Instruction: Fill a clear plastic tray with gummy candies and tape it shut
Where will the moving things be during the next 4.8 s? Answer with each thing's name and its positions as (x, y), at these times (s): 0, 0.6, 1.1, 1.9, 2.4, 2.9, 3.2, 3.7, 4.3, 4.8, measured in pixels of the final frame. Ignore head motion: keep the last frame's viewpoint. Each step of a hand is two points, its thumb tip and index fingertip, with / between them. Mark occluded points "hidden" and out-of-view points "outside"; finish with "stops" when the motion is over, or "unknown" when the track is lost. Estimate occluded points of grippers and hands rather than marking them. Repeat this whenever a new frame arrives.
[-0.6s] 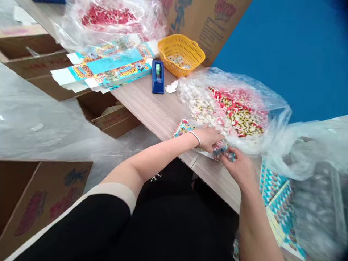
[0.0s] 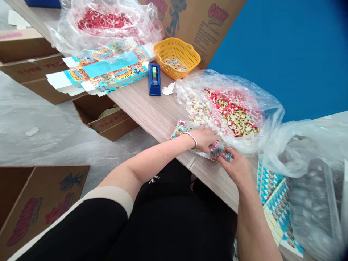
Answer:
clear tray of gummy candies: (197, 141) (196, 139) (198, 139) (209, 141) (211, 142) (213, 141) (215, 141) (213, 140) (197, 139) (196, 138)
small gummy candy pack: (225, 154) (220, 150) (220, 147) (229, 150) (230, 150) (229, 149) (229, 149) (227, 149) (212, 148) hidden
stack of gummy candy packs: (215, 149) (211, 146) (212, 144) (216, 146) (216, 147) (215, 147) (218, 146) (221, 139) (220, 131) (220, 131)
left hand: (210, 150)/(220, 140) (208, 153)/(221, 139) (210, 151)/(222, 136) (212, 153)/(225, 140) (215, 154)/(225, 141) (211, 153)/(227, 142) (210, 152)/(231, 139) (219, 150)/(230, 127) (225, 142)/(229, 118) (224, 142)/(230, 118)
right hand: (219, 155)/(224, 149) (223, 152)/(219, 144) (221, 154)/(216, 148) (228, 157)/(226, 150) (229, 157)/(227, 151) (229, 157)/(227, 151) (229, 157)/(227, 151) (228, 157)/(226, 150) (210, 151)/(212, 146) (208, 152)/(212, 146)

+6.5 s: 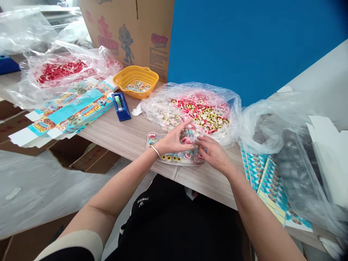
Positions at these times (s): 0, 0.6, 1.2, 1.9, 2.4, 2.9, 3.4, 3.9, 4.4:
stack of gummy candy packs: (188, 137) (188, 140) (186, 140) (196, 148) (192, 151) (191, 152) (191, 152) (183, 148) (179, 147)
left hand: (193, 147)/(194, 120) (190, 150)/(194, 125) (189, 149)/(193, 126) (197, 156)/(207, 132) (190, 156)/(200, 139) (189, 161)/(204, 138) (188, 159)/(203, 139) (184, 158)/(195, 135) (180, 157)/(187, 137)
right hand: (201, 148)/(194, 144) (191, 149)/(191, 149) (189, 151)/(189, 151) (204, 151)/(199, 145) (199, 155)/(199, 144) (200, 155)/(204, 137) (203, 154)/(205, 137) (198, 153)/(198, 141) (189, 152)/(185, 143)

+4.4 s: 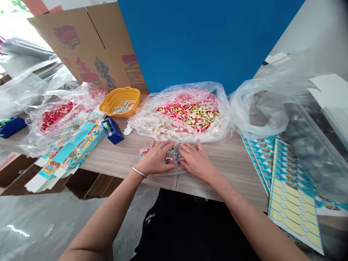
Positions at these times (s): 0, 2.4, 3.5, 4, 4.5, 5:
small gummy candy piece: hidden hidden hidden (137, 103) (183, 146) (185, 150)
left hand: (175, 166)/(176, 143) (171, 159)/(175, 143) (121, 108)/(118, 107) (134, 97)/(133, 99) (184, 145)/(184, 143) (186, 147)/(186, 144)
right hand: (181, 159)/(177, 150) (236, 146)/(233, 142) (209, 149)/(203, 143) (193, 139)/(187, 137) (186, 152)/(183, 142) (189, 150)/(187, 147)

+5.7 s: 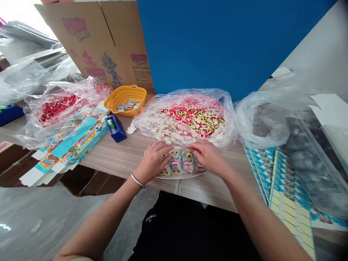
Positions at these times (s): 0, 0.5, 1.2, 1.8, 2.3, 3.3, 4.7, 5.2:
clear tray of gummy candies: (175, 162) (175, 162) (195, 166) (213, 169) (214, 169) (216, 167) (231, 169) (228, 166)
left hand: (172, 156)/(175, 149) (158, 152)/(157, 144) (167, 151)/(173, 151) (218, 149)/(215, 153) (199, 157)/(205, 151) (189, 179)/(193, 159) (229, 186)/(231, 152) (229, 177)/(234, 155)
right hand: (192, 151)/(185, 149) (187, 154)/(179, 157) (226, 163)/(223, 156) (226, 172)/(224, 157) (223, 174)/(220, 158) (202, 177)/(203, 167) (238, 184)/(240, 164) (236, 179)/(239, 155)

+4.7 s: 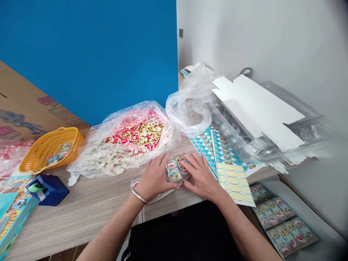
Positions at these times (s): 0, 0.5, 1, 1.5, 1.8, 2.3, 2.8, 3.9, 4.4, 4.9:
clear tray of gummy candies: (163, 178) (163, 174) (162, 177) (174, 173) (186, 160) stops
clear plastic lid: hidden hidden hidden (257, 118) (241, 124) (260, 115) (263, 117) (338, 104) (189, 154) (163, 178)
left hand: (179, 187)/(171, 155) (178, 178)/(176, 155) (182, 180)/(171, 156) (188, 170)/(186, 148) (233, 170)/(237, 150) (260, 107)/(255, 106) (248, 115)/(254, 116) (276, 98)/(253, 95) (204, 145)/(192, 111) (179, 182)/(183, 160)
right hand: (185, 180)/(180, 162) (186, 175)/(180, 153) (185, 179)/(179, 155) (245, 158)/(237, 149) (249, 131)/(247, 131) (257, 122)/(256, 128) (255, 130)/(252, 140) outside (193, 182)/(192, 184) (201, 170)/(199, 165)

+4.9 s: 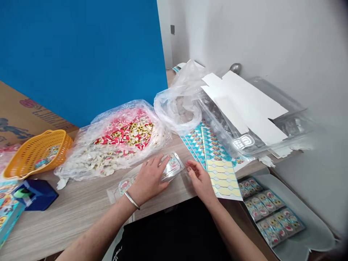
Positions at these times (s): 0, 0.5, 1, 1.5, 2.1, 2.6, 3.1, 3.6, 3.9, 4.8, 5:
left hand: (166, 181)/(171, 158) (171, 183)/(170, 156) (172, 175)/(171, 151) (171, 175)/(169, 153) (173, 176)/(167, 154) (178, 178)/(171, 155) (178, 178)/(169, 155) (176, 179)/(169, 155) stops
right hand: (188, 168)/(187, 163) (181, 169)/(179, 164) (181, 170)/(180, 159) (177, 158)/(173, 156) (176, 159)/(171, 152) (175, 158)/(170, 152) (176, 157)/(171, 152) (180, 162)/(178, 158) (179, 165)/(178, 159) (175, 159)/(171, 152) (173, 157)/(169, 150)

